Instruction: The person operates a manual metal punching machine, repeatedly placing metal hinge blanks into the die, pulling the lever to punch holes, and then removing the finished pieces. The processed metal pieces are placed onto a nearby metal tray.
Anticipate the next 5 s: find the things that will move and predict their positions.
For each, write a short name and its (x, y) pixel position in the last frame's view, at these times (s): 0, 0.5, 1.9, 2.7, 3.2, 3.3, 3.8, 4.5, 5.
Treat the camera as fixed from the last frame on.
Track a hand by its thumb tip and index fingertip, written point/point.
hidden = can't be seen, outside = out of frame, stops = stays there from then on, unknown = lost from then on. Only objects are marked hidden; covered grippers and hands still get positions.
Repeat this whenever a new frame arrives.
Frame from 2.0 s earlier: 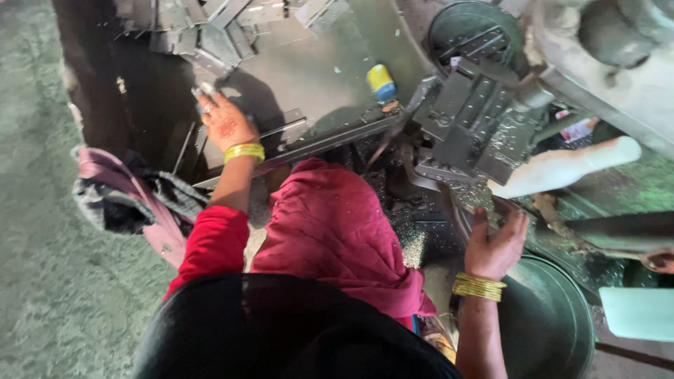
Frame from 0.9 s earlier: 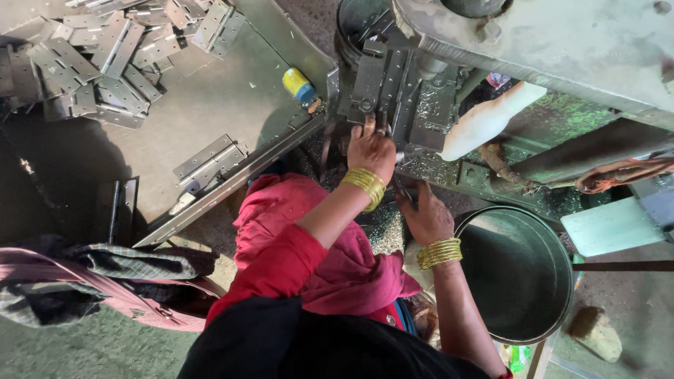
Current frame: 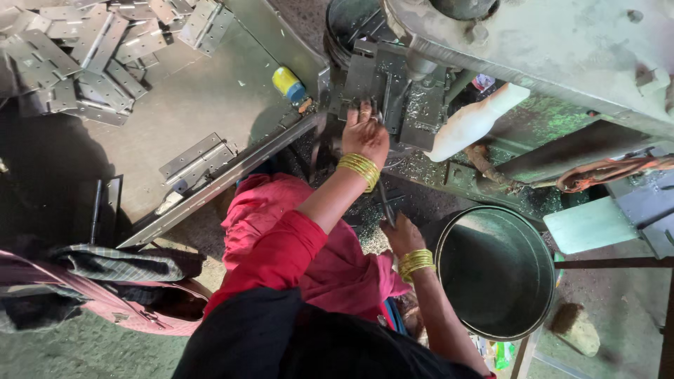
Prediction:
bent metal press lever: (382, 197) (388, 191) (393, 189) (386, 192) (378, 199) (378, 199) (384, 186) (379, 197) (380, 179)
small stack of steel hinges: (385, 107) (393, 88) (394, 93) (383, 96) (383, 84) (386, 78) (386, 47) hidden hidden
pair of steel hinges: (197, 162) (197, 162) (197, 162) (197, 162) (197, 162) (197, 162) (197, 162) (197, 162) (198, 141)
left hand: (367, 104)/(374, 95) (383, 115)/(378, 99) (403, 116)/(392, 103) (376, 126)/(373, 111) (377, 113)/(381, 85) (377, 110)/(374, 92) (381, 74)/(375, 51) (292, 149)/(286, 119) (204, 154)/(173, 126)
right hand: (379, 220)/(392, 222) (382, 222)/(395, 223) (395, 196)/(420, 180) (382, 220)/(394, 221) (377, 223)/(388, 221) (377, 219)/(391, 217) (382, 216)/(395, 219) (385, 225)/(414, 210) (398, 189)/(416, 177)

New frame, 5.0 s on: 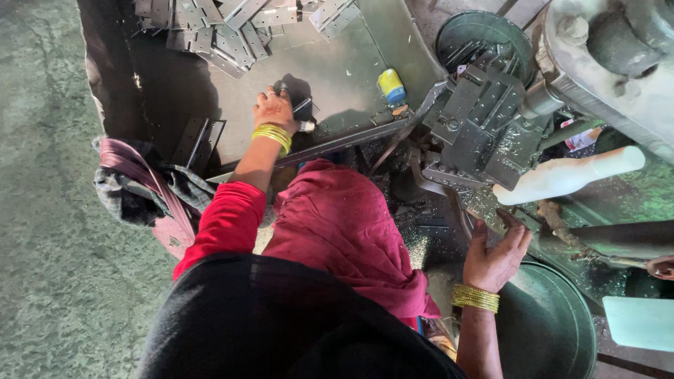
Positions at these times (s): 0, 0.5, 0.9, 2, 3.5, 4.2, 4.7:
bent metal press lever: (453, 202) (453, 202) (469, 214) (447, 212) (484, 216) (457, 210) (441, 217)
pair of steel hinges: (295, 109) (326, 103) (488, 135) (492, 120) (486, 159) (487, 131) (482, 128)
left hand: (298, 123)/(281, 90) (319, 101)/(328, 84) (476, 154)/(476, 132) (470, 149)/(464, 141) (461, 173)/(471, 169) (481, 156)/(479, 134) (455, 146)/(460, 127)
right hand: (483, 216)/(505, 211) (477, 225)/(498, 218) (469, 222)/(492, 212) (435, 239)/(446, 246) (510, 208)/(524, 204) (447, 225)/(469, 224) (431, 236)/(440, 240)

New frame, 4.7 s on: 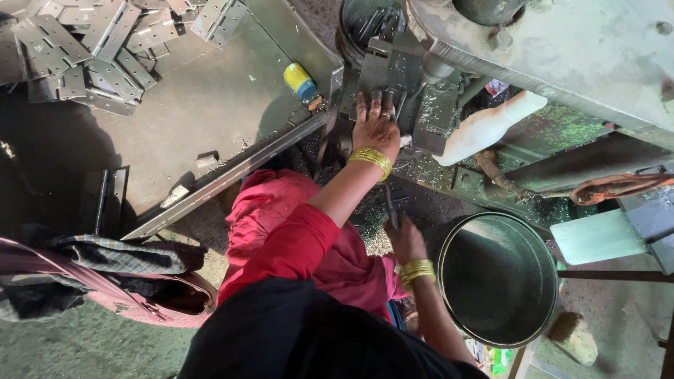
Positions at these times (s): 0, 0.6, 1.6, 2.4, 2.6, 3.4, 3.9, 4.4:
pair of dark steel hinges: (104, 200) (104, 200) (104, 200) (130, 159) (249, 124) (396, 111) (392, 101) (407, 88)
left hand: (377, 131)/(378, 110) (386, 126)/(385, 104) (307, 148)/(310, 124) (137, 171)/(123, 153) (240, 126)/(236, 113) (389, 134)/(384, 128) (390, 129)/(385, 111) (392, 113)/(389, 103)
right hand: (383, 222)/(394, 222) (387, 228)/(397, 230) (391, 230)/(407, 233) (402, 214)/(414, 204) (395, 213)/(422, 194) (384, 228)/(397, 227) stops

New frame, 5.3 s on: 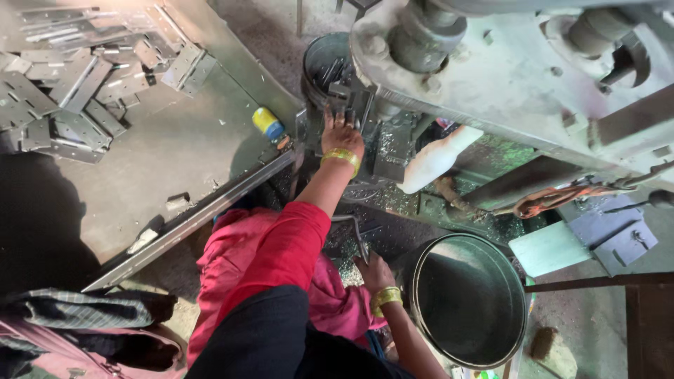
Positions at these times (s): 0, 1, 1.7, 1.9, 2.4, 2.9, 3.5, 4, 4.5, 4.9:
bent metal press lever: (357, 233) (365, 212) (353, 233) (359, 231) (363, 225) (363, 232) (365, 214) (365, 214) (372, 221) (360, 232)
pair of dark steel hinges: (359, 109) (353, 148) (347, 133) (349, 136) (351, 110) hidden hidden hidden hidden hidden
bunch of steel hinges: (80, 131) (80, 131) (80, 131) (80, 131) (80, 131) (80, 131) (124, 135) (250, 156) (356, 163) (350, 147)
stacked perforated steel hinges: hidden hidden hidden hidden hidden hidden (133, 133) (195, 173) stops
left hand: (357, 138)/(356, 121) (351, 173)/(352, 149) (346, 163)/(342, 155) (345, 160)/(344, 151) (352, 145)/(351, 135) (288, 161)/(291, 141) (161, 151)/(130, 136) (244, 162)/(240, 153) (365, 195)/(361, 169) (345, 173)/(348, 157)
right hand: (357, 255)/(370, 254) (370, 224)/(381, 216) (355, 256)/(364, 257) (357, 257)/(369, 260) (361, 255)/(373, 259) (377, 246)/(390, 241) (386, 208)/(392, 209) (385, 216)/(390, 214) (381, 225)/(390, 215) (356, 258)/(367, 257)

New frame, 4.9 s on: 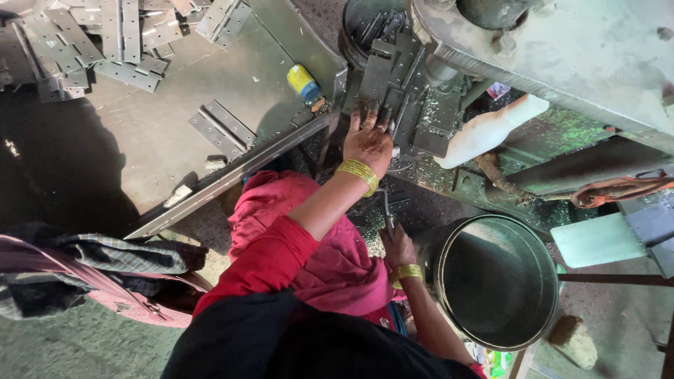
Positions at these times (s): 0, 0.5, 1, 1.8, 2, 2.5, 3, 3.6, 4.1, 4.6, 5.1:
bent metal press lever: (386, 204) (386, 210) (394, 202) (404, 200) (407, 206) (386, 209) (388, 211) (392, 199) (385, 212) (380, 203) (380, 203)
bunch of steel hinges: (391, 114) (392, 110) (399, 85) (398, 136) (409, 117) (397, 118) (402, 120) (402, 101) (399, 81) hidden hidden
stacked perforated steel hinges: (222, 128) (222, 128) (222, 128) (222, 128) (222, 128) (222, 128) (222, 128) (222, 128) (222, 128) (213, 133) (243, 110)
left hand: (381, 143)/(386, 124) (382, 134)/(381, 126) (392, 117)/(391, 103) (414, 145)/(426, 135) (420, 141)/(413, 138) (391, 141)/(390, 126) (389, 142)/(388, 128) (391, 131)/(387, 126) (400, 108)/(398, 93) (239, 132)/(209, 124) (245, 115)/(224, 100)
right hand: (381, 231)/(392, 231) (382, 232)/(392, 236) (388, 234)/(398, 240) (420, 197)/(428, 189) (404, 209)/(425, 194) (383, 229)/(395, 228) (383, 228)/(394, 232) (384, 231)/(395, 237) (389, 230)/(399, 235) (408, 218)/(417, 215) (411, 200)/(417, 198)

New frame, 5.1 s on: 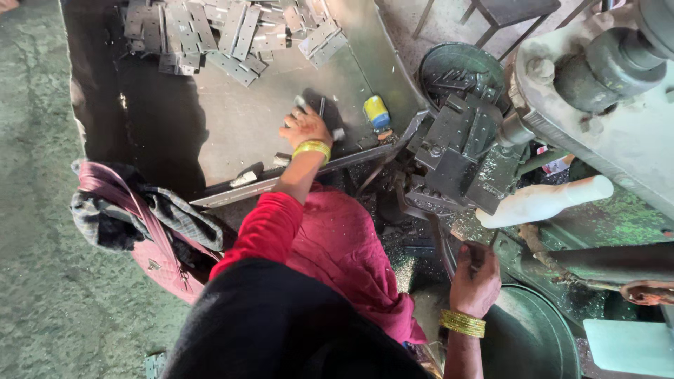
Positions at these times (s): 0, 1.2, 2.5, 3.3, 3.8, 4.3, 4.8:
bent metal press lever: (439, 234) (440, 251) (424, 248) (448, 241) (449, 249) (432, 246) (430, 253)
stacked perforated steel hinges: (319, 118) (472, 160) (482, 149) (463, 189) (474, 168) (478, 164) (474, 158)
left hand: (317, 123)/(303, 104) (452, 187)/(441, 179) (460, 167)/(461, 151) (438, 209)/(447, 187) (466, 187)/(461, 174) (453, 178)/(450, 171) (452, 177)/(456, 156)
right hand: (464, 246)/(469, 245) (425, 257)/(452, 248) (414, 265)/(423, 271) (458, 253)/(471, 245) (438, 256)/(458, 252) (418, 267)/(427, 270) (418, 269)/(428, 276)

